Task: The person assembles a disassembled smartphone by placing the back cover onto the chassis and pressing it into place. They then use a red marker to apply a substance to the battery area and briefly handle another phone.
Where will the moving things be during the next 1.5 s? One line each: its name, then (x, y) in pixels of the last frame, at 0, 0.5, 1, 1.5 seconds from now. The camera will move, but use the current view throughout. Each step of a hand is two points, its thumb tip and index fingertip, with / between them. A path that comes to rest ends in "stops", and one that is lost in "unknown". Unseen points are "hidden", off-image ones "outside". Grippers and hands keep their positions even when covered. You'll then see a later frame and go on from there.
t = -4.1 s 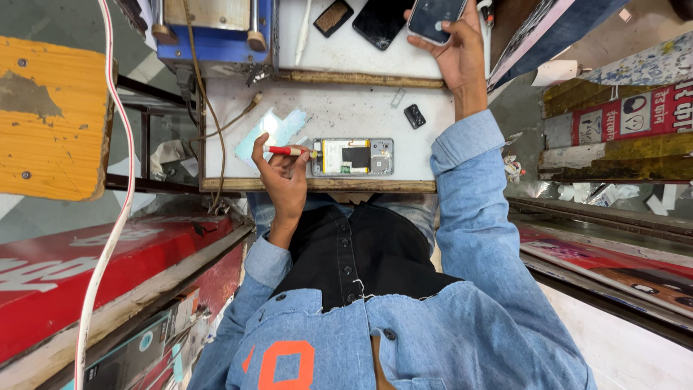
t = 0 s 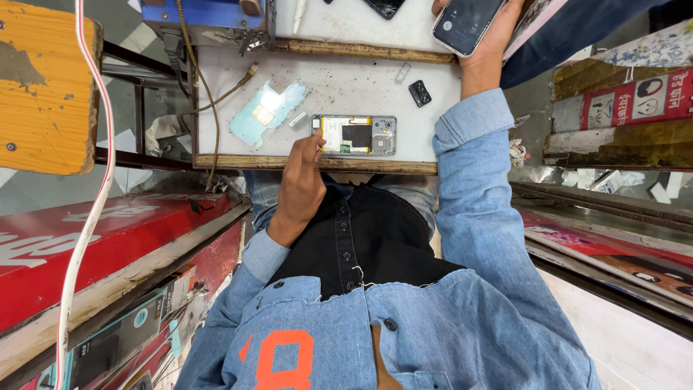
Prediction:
red pen-shaped tool: (318, 142) (303, 137) (311, 75) (315, 78)
smartphone with lit screen: hidden (457, 26) (452, 37) (452, 51)
left hand: (316, 156)/(319, 132) (313, 139)/(294, 107) (320, 82)/(299, 47) (323, 84)/(306, 52)

